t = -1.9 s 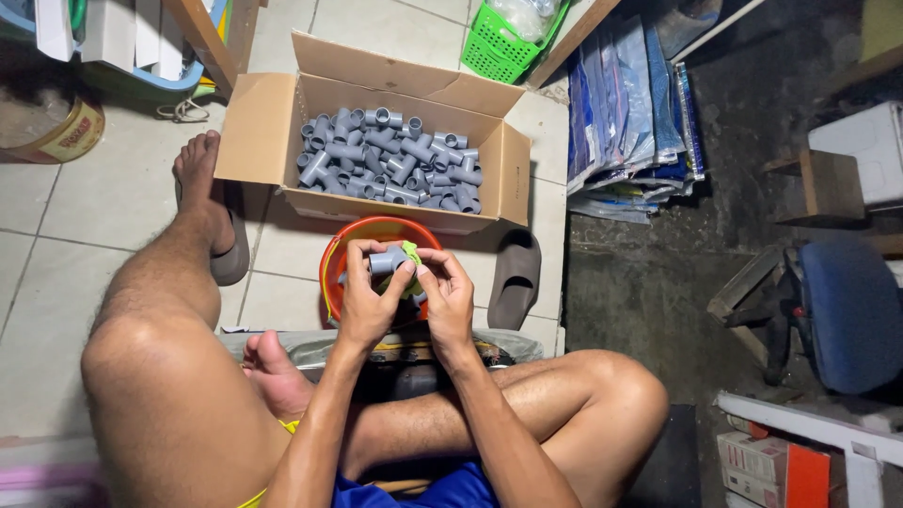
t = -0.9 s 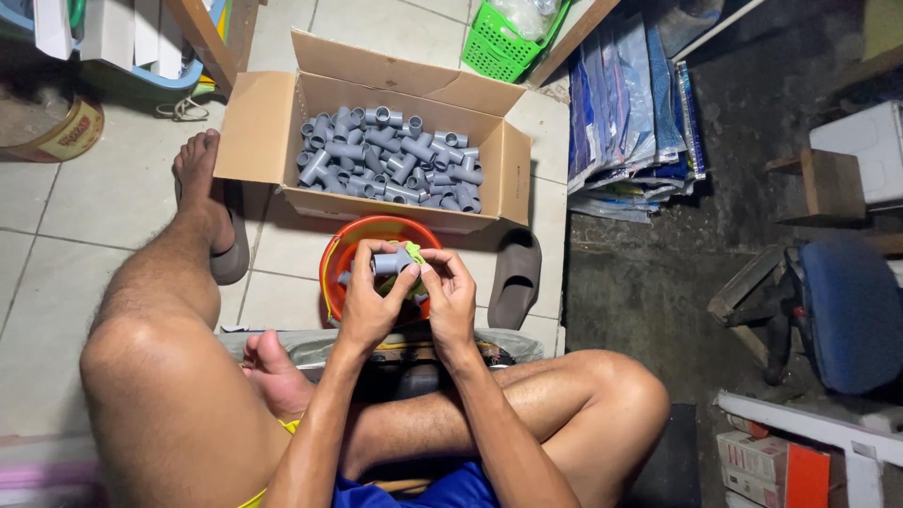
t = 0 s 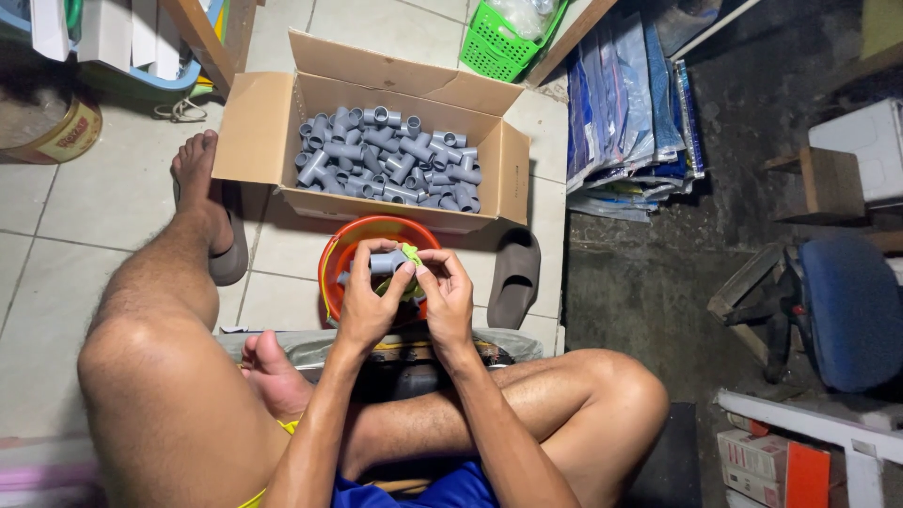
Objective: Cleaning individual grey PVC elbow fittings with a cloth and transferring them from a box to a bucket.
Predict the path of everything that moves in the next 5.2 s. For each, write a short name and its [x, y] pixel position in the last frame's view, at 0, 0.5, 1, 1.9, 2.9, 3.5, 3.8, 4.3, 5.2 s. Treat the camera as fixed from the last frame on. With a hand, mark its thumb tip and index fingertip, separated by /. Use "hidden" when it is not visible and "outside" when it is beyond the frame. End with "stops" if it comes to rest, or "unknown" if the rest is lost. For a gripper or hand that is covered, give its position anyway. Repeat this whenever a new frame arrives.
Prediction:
grey PVC pipe fitting: [388, 262] [397, 264] [393, 260] [390, 250] [393, 257] [414, 251] [409, 248] [395, 241] [415, 260]
lime green cloth: [411, 257] [417, 257] [416, 254] [407, 266] [408, 262] [427, 253] [421, 254] [405, 257] [402, 288]
left hand: [411, 266]/[394, 246] [419, 272]/[402, 247] [418, 269]/[386, 241] [409, 268]/[376, 238] [413, 279]/[391, 225] [429, 274]/[412, 220] [423, 271]/[405, 218] [406, 264]/[392, 216] [423, 285]/[419, 231]

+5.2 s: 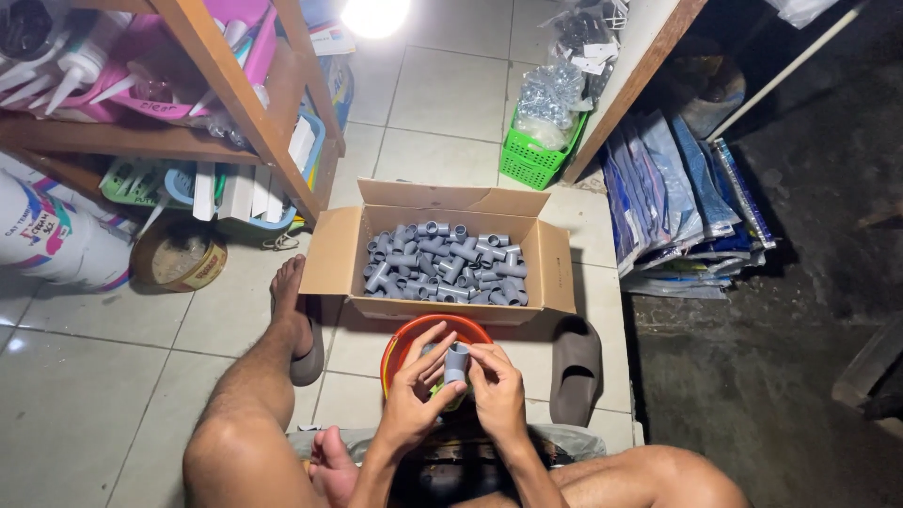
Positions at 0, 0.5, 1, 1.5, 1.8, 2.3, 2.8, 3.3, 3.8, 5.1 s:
grey PVC pipe fitting: [456, 365] [447, 357] [455, 366] [449, 375] [439, 353] [454, 364] [449, 374] [451, 366] [443, 353] [462, 370]
lime green cloth: [446, 392] [454, 368] [447, 394] [454, 362] [447, 374] [454, 400] [455, 361] [458, 386] [454, 382] [465, 398]
left hand: [462, 390]/[456, 338] [453, 378]/[446, 334] [463, 389]/[457, 341] [459, 383]/[454, 341] [445, 372]/[439, 333] [460, 387]/[455, 341] [461, 385]/[458, 343] [455, 387]/[454, 340] [454, 372]/[445, 332] [465, 391]/[463, 346]

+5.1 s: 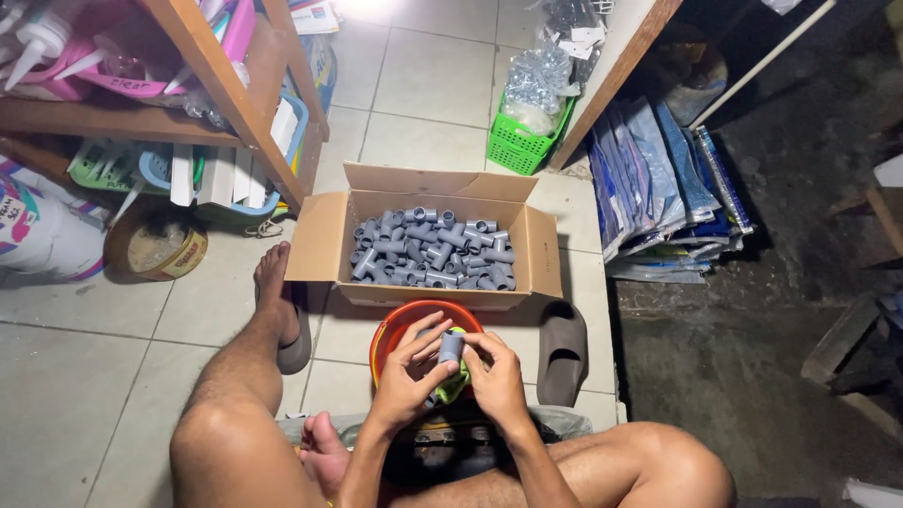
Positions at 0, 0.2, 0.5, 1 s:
grey PVC pipe fitting: [450, 350] [436, 338] [434, 340] [444, 356]
lime green cloth: [453, 378] [449, 369] [448, 372] [449, 343]
left hand: [453, 370]/[451, 326] [444, 357]/[436, 318] [442, 357]/[436, 315] [452, 366]/[447, 326]

